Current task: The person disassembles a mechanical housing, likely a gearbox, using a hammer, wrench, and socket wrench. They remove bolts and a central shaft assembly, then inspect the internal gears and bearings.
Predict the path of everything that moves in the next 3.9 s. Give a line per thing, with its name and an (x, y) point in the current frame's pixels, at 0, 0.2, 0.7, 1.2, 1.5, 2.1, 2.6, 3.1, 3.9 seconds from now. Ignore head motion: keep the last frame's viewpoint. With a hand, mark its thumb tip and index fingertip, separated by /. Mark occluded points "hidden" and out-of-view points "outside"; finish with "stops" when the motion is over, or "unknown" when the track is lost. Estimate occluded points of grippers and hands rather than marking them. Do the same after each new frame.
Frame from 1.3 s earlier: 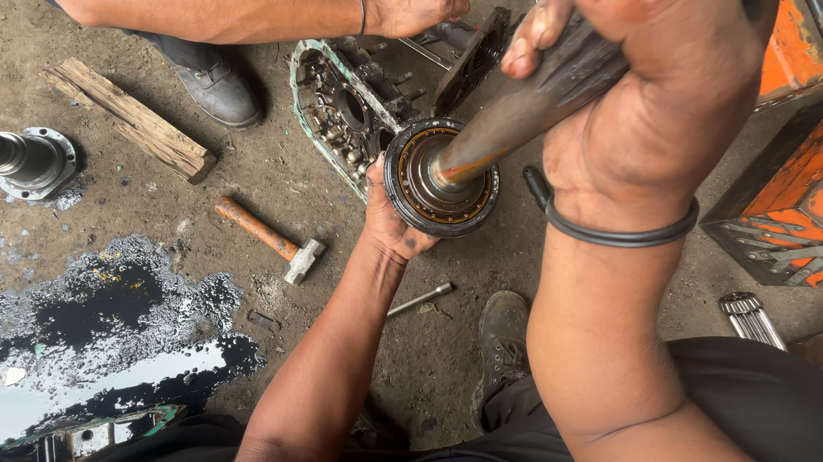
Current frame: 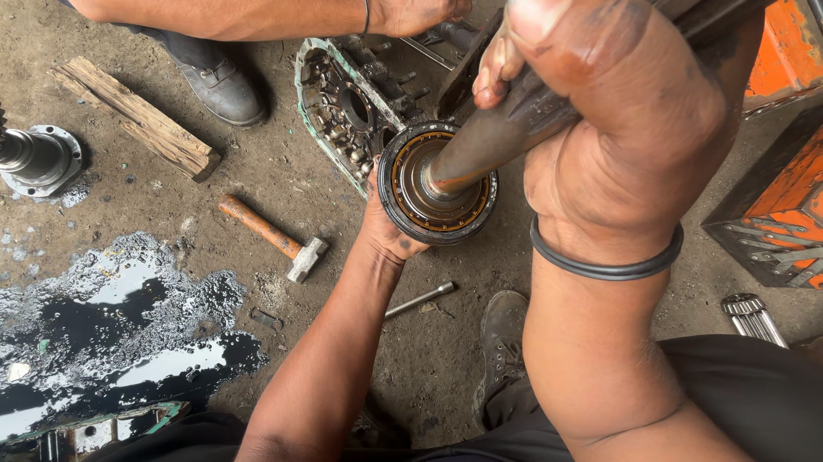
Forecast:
steel gear shaft with bearing: (477, 146) (479, 145) (480, 144) (481, 144) (479, 144) (485, 139) (507, 126) (551, 115) (539, 158)
left hand: (374, 157)/(439, 156) (377, 156)/(440, 156) (371, 161)/(441, 156) (375, 160)/(440, 159) (370, 164)/(441, 160) (379, 155)/(438, 156) (392, 135)/(435, 146) (432, 120)/(466, 130) (574, 211)/(491, 158)
right hand: (578, 27)/(566, 35) (607, 20)/(586, 28) (651, 30)/(608, 39) (690, 27)/(617, 42) (699, 39)/(615, 54) (752, 34)/(637, 54) outside/(706, 14) outside/(701, 7) (584, 94)/(559, 107)

